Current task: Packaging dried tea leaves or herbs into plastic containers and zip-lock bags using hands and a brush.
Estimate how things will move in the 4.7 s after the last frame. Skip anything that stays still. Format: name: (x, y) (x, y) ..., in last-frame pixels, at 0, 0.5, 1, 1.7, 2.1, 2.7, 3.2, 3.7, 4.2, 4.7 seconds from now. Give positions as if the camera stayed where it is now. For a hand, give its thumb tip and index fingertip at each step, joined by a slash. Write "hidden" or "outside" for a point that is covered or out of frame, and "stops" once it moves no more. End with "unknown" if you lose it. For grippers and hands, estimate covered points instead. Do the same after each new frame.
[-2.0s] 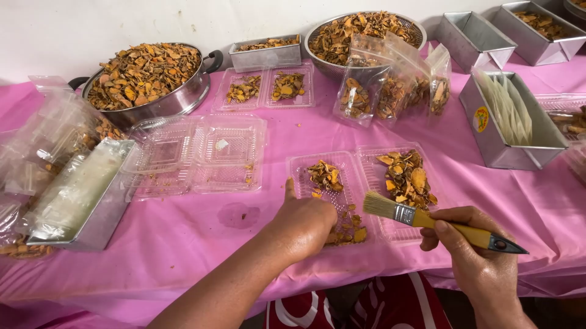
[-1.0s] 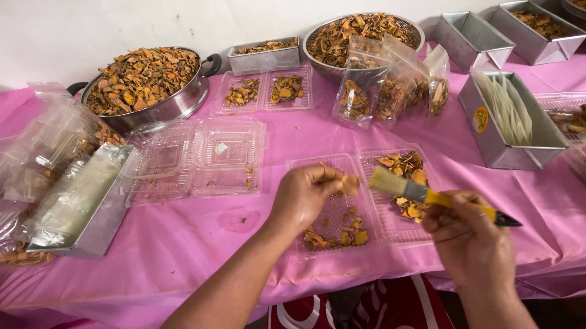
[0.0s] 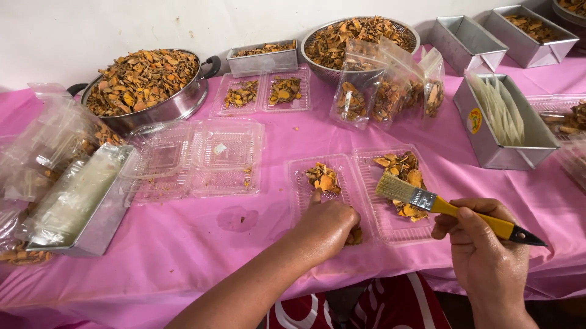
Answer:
yellow-handled paintbrush: (453, 209) (416, 220) (424, 202) (376, 225) (384, 222) (408, 217) (411, 209) (435, 212) (440, 215) (438, 216)
dried herb slice: hidden (344, 200) (339, 180) hidden hidden hidden hidden hidden hidden hidden
dried herb slice: hidden hidden hidden hidden hidden (348, 188) (345, 176) hidden hidden hidden
left hand: (347, 234)/(349, 244) (339, 205)/(343, 201) (336, 184)/(341, 184) (298, 221)/(309, 235) (319, 224)/(321, 233) (346, 197)/(347, 187) (343, 185)/(342, 174) (315, 174)/(327, 174) (338, 213)/(346, 213) (347, 216)/(353, 221)
right hand: (463, 210)/(458, 209) (419, 222)/(411, 215) (431, 203)/(427, 200) (382, 239)/(365, 219) (395, 242)/(373, 218) (407, 223)/(395, 207) (409, 207)/(396, 199) (436, 212)/(426, 200) (439, 218)/(430, 204) (437, 218)/(427, 205)

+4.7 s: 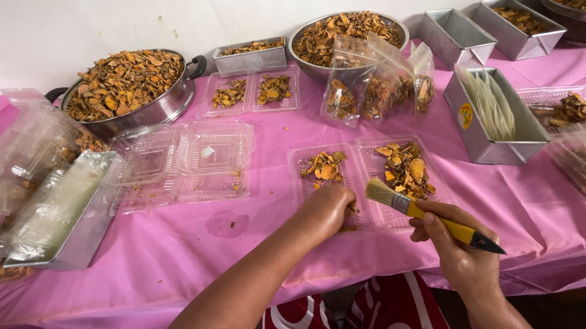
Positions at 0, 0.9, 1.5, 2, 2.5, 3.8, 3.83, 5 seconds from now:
yellow-handled paintbrush: (428, 215) (412, 202) (438, 203) (387, 225) (382, 224) (380, 219) stops
left hand: (339, 216)/(345, 221) (336, 194)/(333, 186) (299, 166)/(323, 149) (307, 221)/(321, 204) (325, 221)/(325, 229) (293, 229)/(305, 234) (294, 230)/(305, 236) (312, 239)/(318, 243)
right hand: (428, 216)/(418, 203) (420, 204)/(402, 191) (443, 202)/(431, 191) (381, 230)/(373, 216) (375, 227)/(368, 214) (375, 222)/(368, 211) stops

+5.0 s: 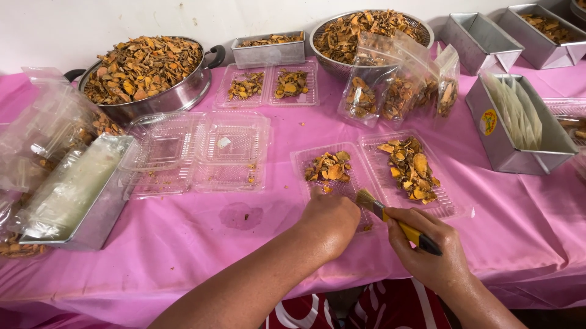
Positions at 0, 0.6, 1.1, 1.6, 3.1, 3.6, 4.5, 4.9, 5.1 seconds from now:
yellow-handled paintbrush: (397, 221) (414, 208) (434, 206) (451, 212) (414, 228) (446, 206) (444, 212) (419, 219) (405, 222)
left hand: (328, 237)/(334, 241) (344, 205)/(347, 199) (346, 193)/(347, 183) (314, 182)/(325, 193) (347, 188)/(347, 172) (317, 163)/(335, 167) (347, 228)/(366, 223) (360, 238)/(361, 241) (358, 244)/(361, 252)
right hand: (392, 224)/(385, 212) (413, 214)/(403, 202) (434, 203)/(425, 195) (450, 207)/(441, 197) (410, 225)/(399, 215) (446, 205)/(438, 193) (445, 210)/(436, 198) (411, 222)/(406, 209) (398, 225)/(393, 211)

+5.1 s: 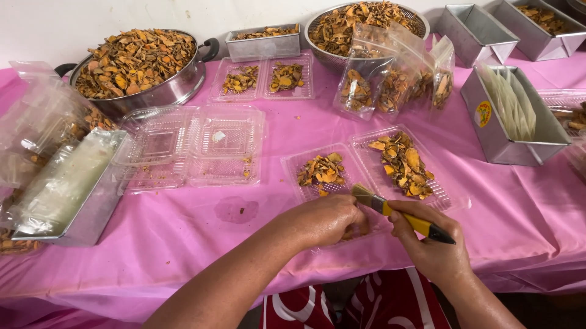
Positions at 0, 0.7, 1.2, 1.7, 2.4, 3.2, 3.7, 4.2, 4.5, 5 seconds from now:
yellow-handled paintbrush: (401, 214) (395, 215) (392, 212) (387, 215) (385, 216) (367, 222) (364, 222) (365, 223) (406, 199) (411, 220)
left hand: (354, 237)/(357, 245) (327, 236)/(342, 239) (325, 230)/(334, 238) (332, 247)/(333, 255) (321, 238)/(323, 244) (315, 225)/(320, 229) (319, 229)/(325, 224) (318, 217)/(320, 234) (331, 187)/(338, 183) (332, 143)/(330, 133)
right hand: (394, 218)/(389, 203) (389, 218)/(384, 206) (387, 216)/(382, 204) (383, 219)/(377, 206) (380, 218)/(375, 206) (370, 234)/(357, 213) (368, 234)/(356, 212) (363, 233)/(356, 214) (401, 208)/(400, 191) (401, 224)/(394, 209)

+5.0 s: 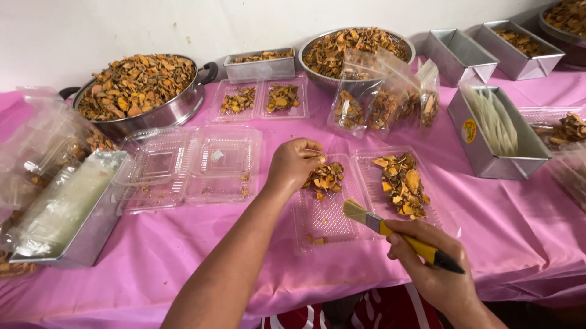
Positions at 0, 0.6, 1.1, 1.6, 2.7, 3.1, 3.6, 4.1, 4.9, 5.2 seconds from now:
yellow-handled paintbrush: (401, 235) (404, 233) (400, 240) (392, 233) (407, 219) (399, 243) (418, 222) (366, 161) (433, 170) (432, 166)
clear clamshell container with dried herb slices: (363, 199) (363, 199) (363, 199) (363, 199) (369, 186) (373, 205) (344, 231) (328, 210) (347, 198) (347, 197)
left hand: (325, 161)/(322, 151) (321, 208)/(336, 209) (313, 214)/(313, 225) (324, 210)/(327, 213) (304, 177)/(290, 161) (307, 197)/(295, 190) (307, 327)/(290, 322) outside/(435, 327) (426, 284)/(439, 265) (422, 278)/(434, 266)
right hand: (392, 239)/(385, 225) (397, 237)/(392, 223) (393, 243)/(387, 227) (387, 237)/(382, 221) (399, 237)/(395, 210) (392, 262)/(384, 231) (418, 236)/(403, 226) (370, 171)/(355, 166) (428, 179)/(418, 175) (431, 176)/(416, 169)

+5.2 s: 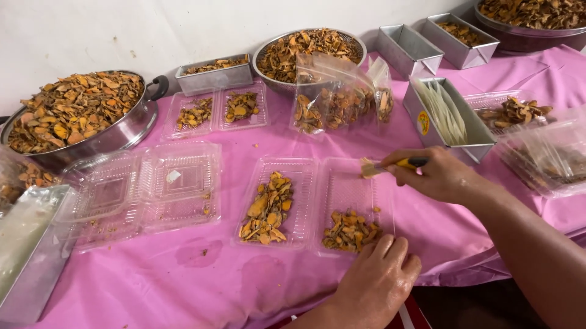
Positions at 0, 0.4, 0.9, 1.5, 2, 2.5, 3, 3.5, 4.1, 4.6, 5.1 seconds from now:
yellow-handled paintbrush: (394, 165) (385, 171) (382, 174) (380, 179) (289, 189) (269, 207) stops
clear clamshell container with dried herb slices: (316, 206) (317, 205) (315, 200) (317, 200) (322, 183) (315, 189) (309, 187) (314, 197) stops
empty clear zip-lock bag: hidden hidden hidden hidden hidden hidden hidden hidden (448, 52) (314, 118) (300, 144)
left hand: (397, 278)/(406, 264) (402, 281)/(410, 266) (392, 279)/(403, 263) (400, 264)/(405, 258) (412, 225)/(420, 224) (418, 257)/(424, 249) (404, 272)/(411, 259) (366, 223)/(402, 192) (316, 127)/(312, 107) (284, 116)/(280, 84) (274, 137)/(281, 84)
right hand: (395, 174)/(380, 169) (385, 175)/(372, 174) (372, 172)/(373, 182) (369, 178)/(374, 191) (297, 206)/(284, 196) (317, 235)/(299, 235) (320, 229)/(296, 234) (458, 89)/(454, 86) (486, 67)/(470, 80) (335, 124)/(331, 141) (321, 142)/(313, 141)

